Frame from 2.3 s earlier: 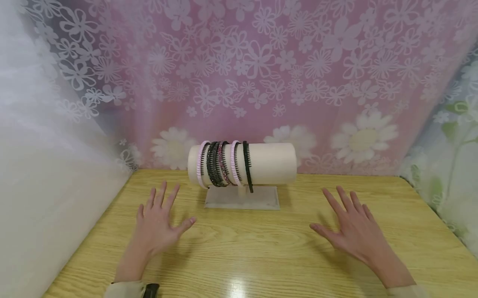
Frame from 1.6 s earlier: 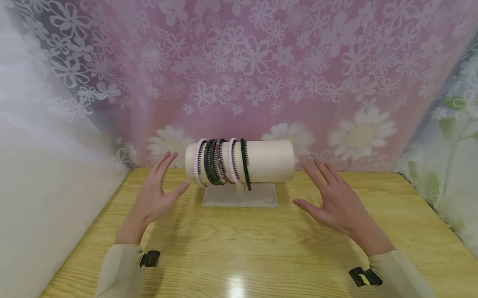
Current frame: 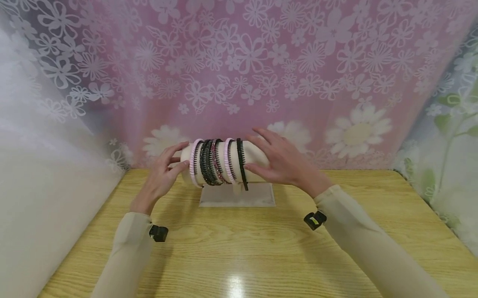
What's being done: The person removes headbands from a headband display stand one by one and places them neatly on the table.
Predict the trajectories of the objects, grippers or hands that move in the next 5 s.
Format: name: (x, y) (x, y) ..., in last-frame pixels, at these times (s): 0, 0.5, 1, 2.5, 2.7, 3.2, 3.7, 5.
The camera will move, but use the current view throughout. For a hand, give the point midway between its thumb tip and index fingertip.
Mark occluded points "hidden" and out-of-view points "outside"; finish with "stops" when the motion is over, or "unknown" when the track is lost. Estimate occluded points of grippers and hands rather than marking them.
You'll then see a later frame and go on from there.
black toothed headband: (241, 161) (241, 161) (242, 161) (251, 162) (252, 162) (257, 162) (261, 162) (273, 162)
right hand: (249, 152) (240, 150) (240, 152) (249, 153) (251, 153) (256, 154) (260, 153) (273, 152)

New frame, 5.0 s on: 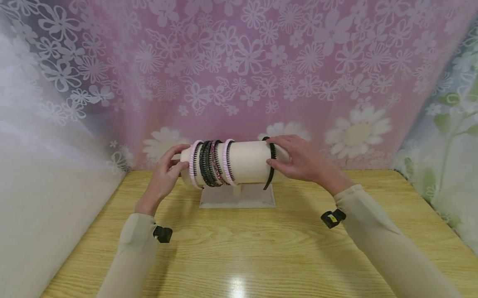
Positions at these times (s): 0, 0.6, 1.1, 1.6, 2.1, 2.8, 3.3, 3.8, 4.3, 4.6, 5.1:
black toothed headband: (273, 162) (279, 161) (282, 160) (286, 160) (292, 160) (301, 161) (316, 166) (333, 170) (347, 175) (355, 176) (361, 177)
right hand: (272, 153) (279, 149) (282, 148) (288, 146) (294, 146) (307, 150) (325, 158) (343, 165) (354, 171) (362, 173) (368, 177)

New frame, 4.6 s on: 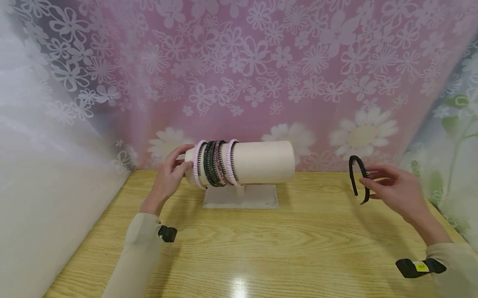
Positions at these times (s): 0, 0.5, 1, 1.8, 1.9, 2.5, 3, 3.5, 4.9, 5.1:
black toothed headband: (360, 178) (366, 180) (369, 182) (375, 183) (375, 183) (372, 184) (376, 183) stops
right hand: (367, 175) (373, 180) (376, 183) (377, 189) (377, 190) (378, 195) (381, 195) (384, 196) (369, 182) (364, 179)

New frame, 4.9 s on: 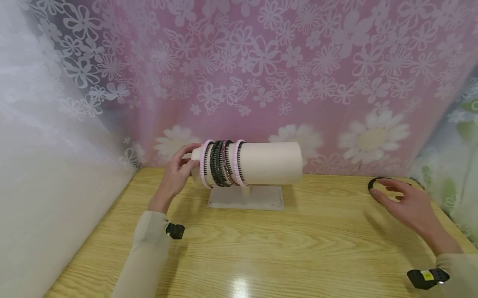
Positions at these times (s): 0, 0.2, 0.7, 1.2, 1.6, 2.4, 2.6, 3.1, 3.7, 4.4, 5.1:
right hand: (378, 187) (374, 183) (362, 178) (353, 176) (344, 173) (325, 166) (319, 164) (304, 158) (287, 155) (268, 152) (246, 152)

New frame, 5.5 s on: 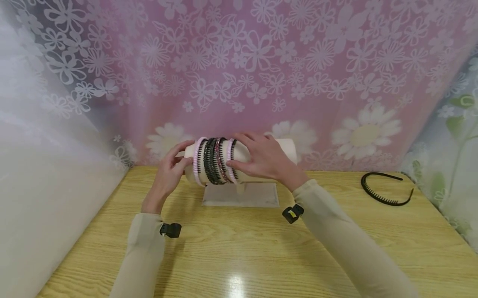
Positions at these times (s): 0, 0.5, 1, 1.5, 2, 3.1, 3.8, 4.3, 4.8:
pink headband with black teeth: (230, 160) (230, 159) (235, 160) (239, 160) (246, 160) (258, 160) (267, 160) (271, 160) (278, 160)
right hand: (235, 149) (233, 151) (237, 150) (242, 151) (247, 151) (261, 152) (269, 151) (274, 151) (280, 152)

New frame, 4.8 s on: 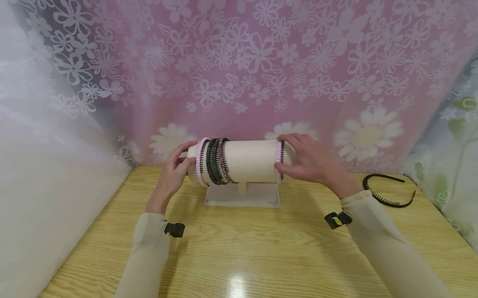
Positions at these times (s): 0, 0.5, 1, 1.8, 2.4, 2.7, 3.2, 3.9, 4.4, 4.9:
pink headband with black teeth: (279, 161) (284, 160) (288, 160) (292, 158) (296, 157) (299, 155) (308, 156) (320, 165) (332, 172) (343, 176)
right hand: (282, 153) (286, 153) (290, 152) (293, 153) (298, 154) (301, 153) (312, 155) (326, 162) (338, 171) (347, 176)

